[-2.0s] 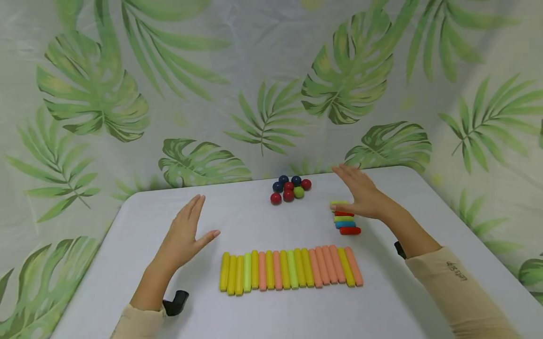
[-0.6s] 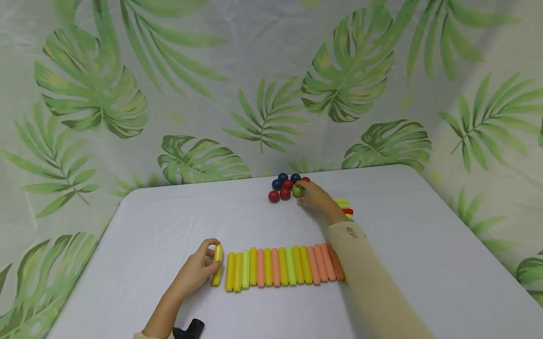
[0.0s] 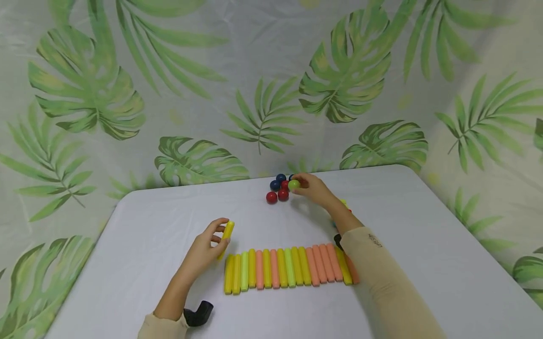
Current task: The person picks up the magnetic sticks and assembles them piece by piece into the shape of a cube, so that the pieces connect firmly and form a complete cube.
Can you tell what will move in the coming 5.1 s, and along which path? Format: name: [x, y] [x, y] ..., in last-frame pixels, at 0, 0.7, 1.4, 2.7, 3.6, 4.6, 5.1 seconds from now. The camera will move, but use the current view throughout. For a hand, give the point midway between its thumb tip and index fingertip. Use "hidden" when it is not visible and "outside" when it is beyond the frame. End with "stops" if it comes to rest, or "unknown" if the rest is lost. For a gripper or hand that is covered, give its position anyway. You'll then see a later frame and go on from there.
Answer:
long yellow magnetic stick: [226, 239] [250, 229] [249, 238] [238, 224] [243, 227] [231, 231] [230, 231]
green magnetic ball: [294, 186] [263, 210] [258, 212] [238, 199] [243, 202] [226, 205] [224, 206]
long pink magnetic stick: [354, 270] hidden hidden [341, 236] [272, 202] [252, 201] [249, 200]
left hand: [234, 228] [259, 224] [261, 213] [241, 199] [247, 202] [242, 201] [238, 201]
right hand: [294, 184] [269, 209] [267, 209] [343, 238] [280, 204] [279, 192] [286, 196]

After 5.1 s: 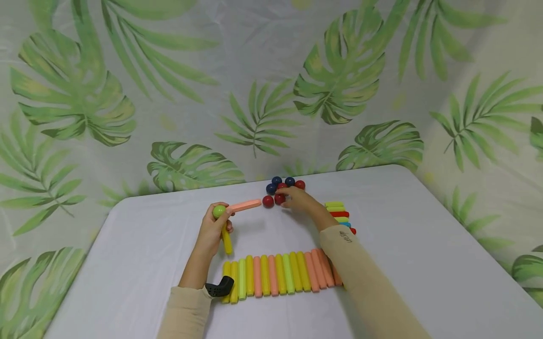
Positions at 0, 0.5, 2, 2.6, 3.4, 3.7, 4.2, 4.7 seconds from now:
green magnetic ball: [219, 212] [220, 212] [215, 212] [215, 212] [213, 213] [212, 219] [215, 224] [213, 231]
long pink magnetic stick: [244, 205] [245, 206] [236, 205] [236, 204] [234, 204] [229, 208] [231, 215] [225, 217]
red magnetic ball: [280, 199] [279, 192] [264, 198] [263, 198] [258, 196] [251, 199] [252, 204] [243, 202]
long yellow magnetic stick: [345, 277] [345, 277] [345, 277] [343, 252] [274, 213] [267, 213] [268, 215] [260, 212]
long yellow magnetic stick: [227, 272] [227, 272] [227, 272] [227, 272] [227, 272] [209, 277] [207, 280] [204, 280]
left hand: [234, 206] [235, 207] [231, 205] [230, 205] [227, 206] [219, 210] [226, 220] [222, 225]
right hand: [282, 199] [280, 192] [335, 245] [335, 242] [273, 209] [266, 209] [269, 211] [272, 214]

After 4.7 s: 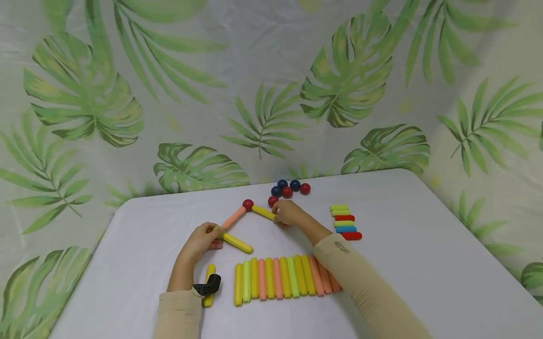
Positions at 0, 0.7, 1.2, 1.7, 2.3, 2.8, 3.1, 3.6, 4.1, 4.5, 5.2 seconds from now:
long yellow magnetic stick: [238, 243] [251, 246] [251, 247] [251, 247] [251, 247] [253, 247] [253, 245] [259, 242] [260, 247] stops
green magnetic ball: [217, 233] [228, 250] stops
red magnetic ball: [248, 204] [235, 211] hidden hidden [234, 210] stops
long yellow magnetic stick: [266, 214] [256, 212] stops
red magnetic ball: [287, 192] [287, 192] [287, 192] [287, 192] [287, 192] [290, 200] [288, 206] [280, 234] [282, 242] stops
long pink magnetic stick: [335, 282] [335, 282] [335, 282] [335, 282] [335, 282] [335, 282] [335, 282] [335, 282] [335, 282] [338, 268] [303, 217]
left hand: [227, 227] [234, 239] [254, 212] [252, 210] [248, 207] [257, 248] [258, 246] [263, 243] [265, 247] stops
right hand: [277, 217] [275, 210] [277, 204] [278, 206] [290, 192] [290, 197] [290, 206] [283, 232] [310, 236] [339, 260] [306, 219]

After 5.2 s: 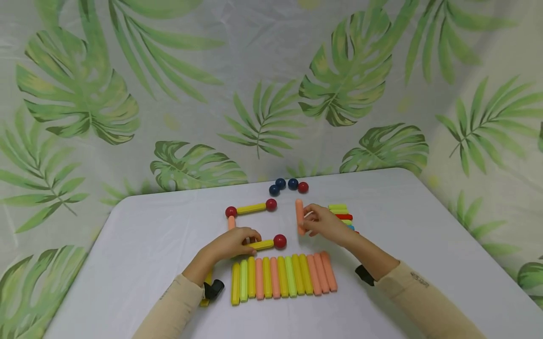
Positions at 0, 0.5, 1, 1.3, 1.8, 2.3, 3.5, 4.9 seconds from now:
long yellow magnetic stick: [258, 246] [258, 246] [258, 246] [257, 247] [274, 242] [280, 242] stops
green magnetic ball: [227, 250] [227, 250] [227, 250] [233, 251] [251, 247] [256, 245] stops
long pink magnetic stick: [232, 223] [232, 223] [232, 223] [233, 232] [251, 227] [255, 226] stops
red magnetic ball: [231, 212] [231, 212] [232, 211] [233, 210] [250, 208] [255, 206] [255, 206] hidden
long yellow magnetic stick: [251, 208] [251, 208] [251, 208] [253, 208] [270, 205] [275, 204] stops
red magnetic ball: [271, 204] [271, 204] [271, 204] [272, 204] [290, 202] [294, 202] stops
red magnetic ball: [280, 241] [280, 241] [280, 241] [281, 242] [298, 239] [303, 241] stops
long pink magnetic stick: [300, 218] [277, 217] [276, 219] [276, 222] [293, 220] [298, 215] stops
long yellow magnetic stick: [236, 283] [236, 283] [236, 283] [236, 283] [236, 283] [236, 283] [233, 294] [269, 218]
short red magnetic stick: [351, 234] [351, 234] [351, 234] [351, 234] [351, 234] [351, 234] [329, 226] [290, 228]
left hand: [263, 246] [263, 246] [251, 210] [245, 209] [257, 206] [250, 212] [242, 277] [273, 217]
right hand: [304, 219] [282, 217] [281, 221] [281, 223] [297, 222] [318, 214] [333, 228] [294, 229]

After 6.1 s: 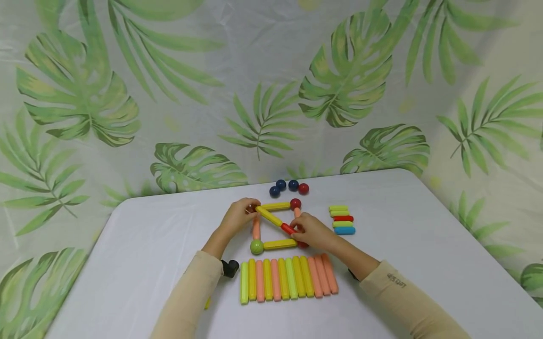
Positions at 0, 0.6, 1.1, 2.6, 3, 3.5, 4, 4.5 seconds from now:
long yellow magnetic stick: [208, 303] hidden hidden [210, 286] [224, 245] [252, 231] stops
red magnetic ball: [304, 189] [304, 189] [304, 189] [304, 191] [308, 193] [307, 186] [284, 194] [254, 215]
left hand: [264, 208] [268, 211] [267, 212] [219, 276] [230, 244] [257, 230] stops
right hand: [293, 232] [294, 232] [294, 232] [305, 192] [307, 192] [309, 184] [288, 193] [259, 213]

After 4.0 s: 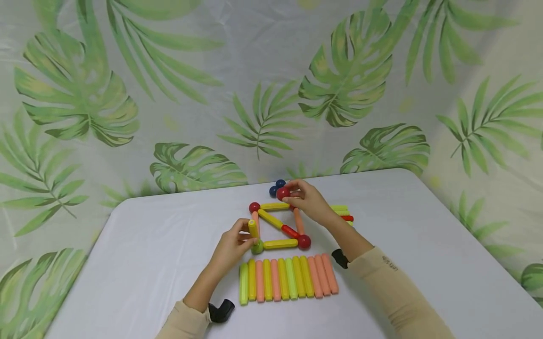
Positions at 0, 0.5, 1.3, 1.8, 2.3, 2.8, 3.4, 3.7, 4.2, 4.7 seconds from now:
red magnetic ball: [283, 194] [254, 215] [253, 217] [253, 217] [253, 217] [253, 217] [253, 217] [253, 217] [251, 217] [246, 221]
long pink magnetic stick: [330, 274] [330, 274] [330, 274] [330, 274] [333, 272] [309, 225] [280, 214] [280, 215] [279, 214] [275, 218]
left hand: [260, 232] [260, 232] [258, 229] [258, 229] [258, 229] [257, 229] [258, 229] [258, 229] [271, 215] [267, 219]
right hand: [288, 193] [259, 213] [274, 214] [326, 255] [338, 274] [312, 227] [287, 214] [290, 214] [289, 213] [300, 182]

